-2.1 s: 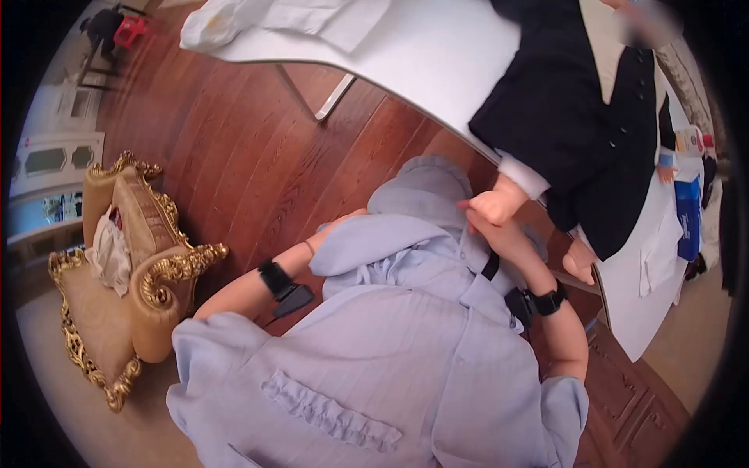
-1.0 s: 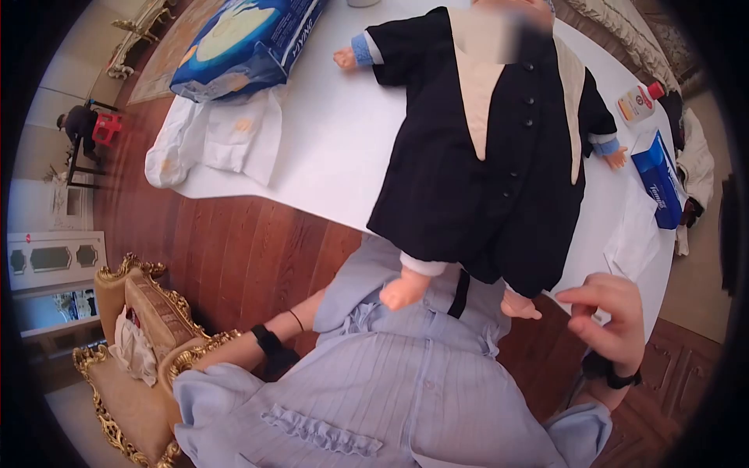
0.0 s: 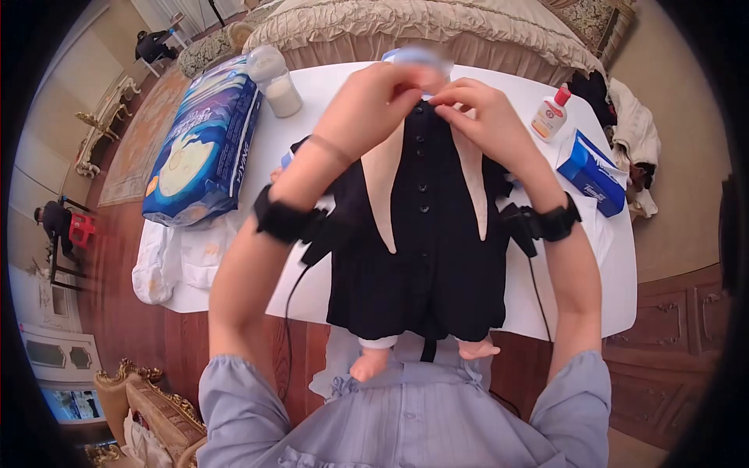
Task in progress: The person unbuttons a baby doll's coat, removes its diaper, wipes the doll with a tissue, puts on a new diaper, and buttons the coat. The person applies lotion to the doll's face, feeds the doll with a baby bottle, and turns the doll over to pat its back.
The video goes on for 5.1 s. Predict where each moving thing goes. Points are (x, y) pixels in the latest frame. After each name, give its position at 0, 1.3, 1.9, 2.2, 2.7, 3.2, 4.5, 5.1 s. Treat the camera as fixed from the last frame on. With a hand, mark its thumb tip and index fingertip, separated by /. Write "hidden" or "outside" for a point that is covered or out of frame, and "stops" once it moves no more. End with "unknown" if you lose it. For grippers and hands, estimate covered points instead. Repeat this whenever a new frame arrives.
black doll coat with cream lapels: (421, 216) (411, 214) (411, 216) (409, 208) (408, 204) (412, 206) (415, 210) (415, 212)
left hand: (414, 101)/(410, 92) (411, 94)/(414, 104) (416, 105)/(395, 112) (410, 104)/(408, 111) (399, 97)/(396, 108) (412, 130)/(400, 134) (413, 147)/(403, 157) (412, 138)/(404, 150)
right hand: (445, 110)/(442, 105) (423, 102)/(422, 97) (428, 95)/(427, 91) (423, 108)/(424, 104) (428, 100)/(428, 98) (427, 133)/(426, 125) (426, 150)/(425, 139) (429, 140)/(427, 134)

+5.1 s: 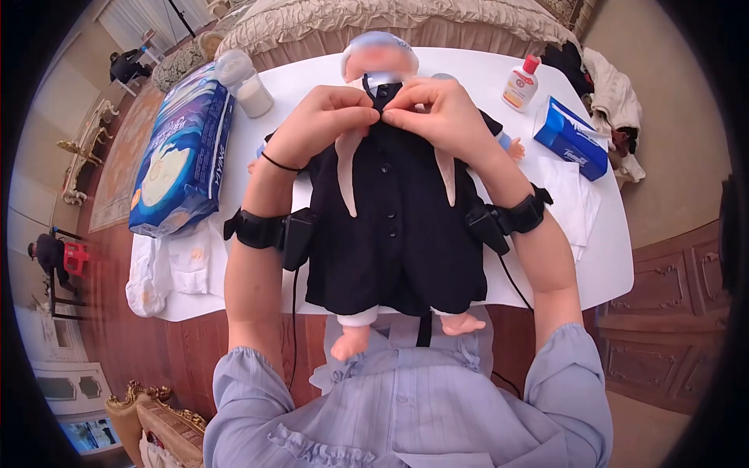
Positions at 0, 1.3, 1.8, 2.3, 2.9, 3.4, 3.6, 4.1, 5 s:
left hand: (374, 116)/(369, 129) (379, 153)/(360, 156) (388, 156)/(369, 158) (375, 147)/(372, 157) (365, 143)/(360, 162) (372, 169)/(364, 182) (366, 170)/(361, 182) (363, 169)/(356, 182) (367, 152)/(364, 176)
right hand: (392, 117)/(391, 111) (409, 151)/(406, 140) (417, 152)/(409, 146) (393, 157)/(392, 143) (395, 150)/(398, 143) (400, 173)/(404, 154) (390, 176)/(393, 164) (392, 171)/(393, 168) (393, 167)/(395, 159)

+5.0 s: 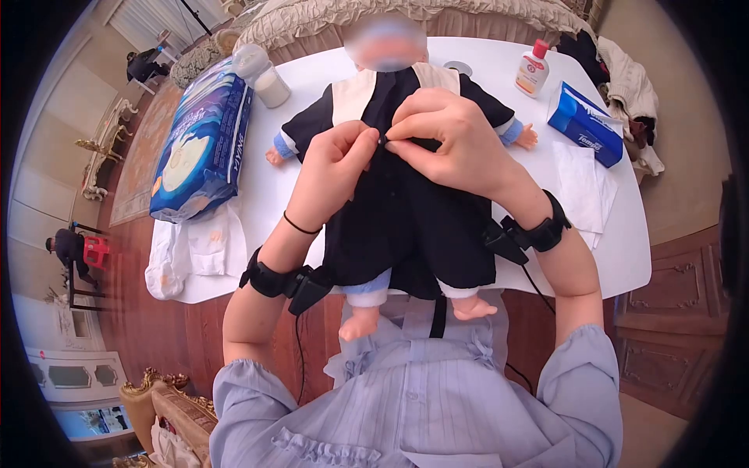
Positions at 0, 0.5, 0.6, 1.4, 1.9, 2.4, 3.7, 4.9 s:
black doll coat with cream lapels: (400, 180) (414, 189) (412, 189) (411, 195) (386, 181) (378, 180) (389, 175) (485, 175)
left hand: (375, 131)/(373, 155) (409, 177)/(376, 180) (398, 172)/(375, 182) (381, 183)/(362, 195) (375, 214)/(371, 207) (369, 212)/(365, 214) (374, 209)/(370, 220) (324, 110)/(319, 107)
right hand: (399, 144)/(401, 136) (401, 139)/(413, 131) (406, 148)/(417, 138) (403, 173)/(414, 163) (403, 195)/(413, 174) (391, 218)/(400, 210) (405, 218)/(410, 210) (461, 91)/(468, 84)

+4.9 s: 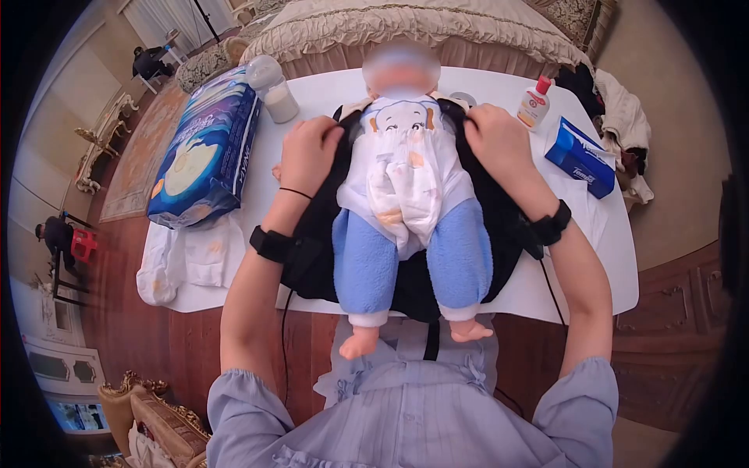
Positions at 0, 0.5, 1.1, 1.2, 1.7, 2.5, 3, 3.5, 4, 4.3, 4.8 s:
black doll coat with cream lapels: (486, 205) (505, 224) stops
white patterned diaper: (406, 187) (406, 187) (408, 189) (409, 186) (410, 182) (401, 185) (413, 182) (414, 183) (421, 177) (416, 175) (438, 242)
left hand: (337, 131)/(331, 128) (347, 150)/(349, 143) (356, 169)/(364, 169) (355, 173)/(361, 176) (320, 155)/(331, 158) (467, 143)/(457, 131) (460, 139)/(450, 137) (459, 135)/(448, 136) (453, 114)/(443, 114) (435, 122)/(429, 107) (391, 257)/(392, 239)
right hand: (469, 124)/(475, 117) (460, 119)/(457, 106) (363, 159)/(364, 153) (363, 159)/(364, 154) (426, 119)/(425, 125) (471, 172)/(457, 158) (465, 169)/(448, 168) (453, 171)/(451, 181) (493, 134)/(476, 137) (486, 149)/(467, 137) (493, 246)/(490, 230)

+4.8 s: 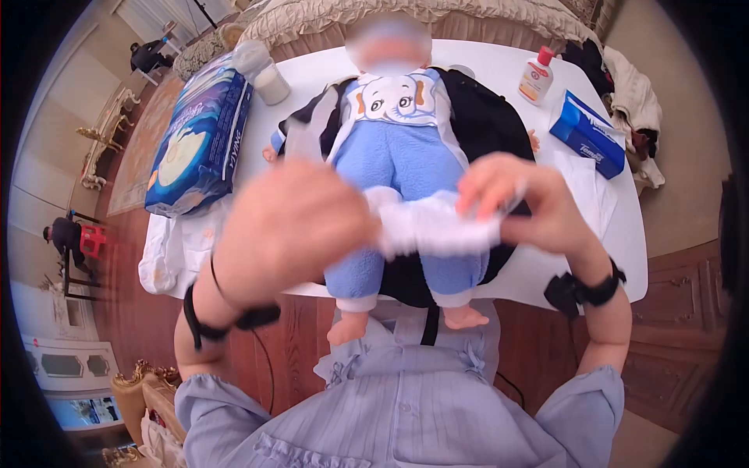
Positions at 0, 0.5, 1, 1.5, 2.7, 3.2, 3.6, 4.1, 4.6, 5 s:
baby doll in blue pajamas: (398, 158) (398, 158) (398, 158) (397, 160) (384, 124) (373, 132) (391, 158) (390, 191) (392, 166) (392, 166)
white patterned diaper: (424, 222) (408, 277) (409, 278) (395, 324) (365, 273) (308, 361) (186, 414) (243, 142) (362, 133) (438, 122)
left hand: (362, 241)/(361, 221) (388, 347)/(395, 333) (405, 344)/(413, 328) (444, 341)/(454, 313) (351, 374)/(356, 359) (159, 397)/(141, 381) outside unknown
right hand: (481, 228)/(477, 211) (483, 312)/(467, 317) (463, 323)/(459, 320) (371, 332)/(363, 320) (311, 156)/(241, 37) (368, 286)/(329, 264) (378, 337)/(375, 322) (411, 369)/(352, 318) (497, 149)/(409, 123) (490, 192)/(462, 135)

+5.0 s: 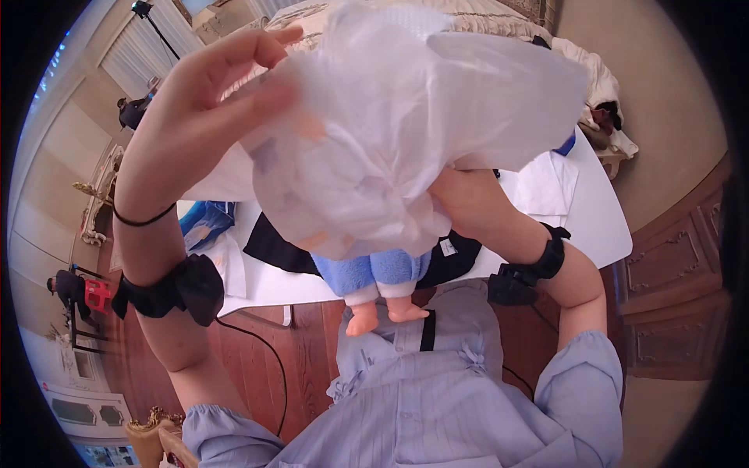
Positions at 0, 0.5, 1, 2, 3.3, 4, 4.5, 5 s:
baby doll in blue pajamas: (374, 269) (374, 269) (374, 269) (374, 269) (374, 269) (329, 173) stops
white patterned diaper: (380, 135) (441, 98) (544, 56) (517, 77) stops
white tissue: (541, 187) (541, 187) (541, 187) (533, 179) (438, 222) stops
left hand: (283, 77)/(287, 55) (312, 36)/(309, 5) (284, 247)/(271, 228) (302, 253)/(298, 243) (372, 301)/(417, 280) (369, 314)/(414, 294) (381, 319)/(426, 298) (383, 325)/(418, 299)
right hand: (402, 161)/(386, 135) (464, 107)/(470, 76) (554, 52)/(555, 53) (536, 217)/(537, 187) (436, 262)/(425, 243) (441, 257)/(421, 234) (434, 260)/(421, 235) (433, 260)/(421, 236)

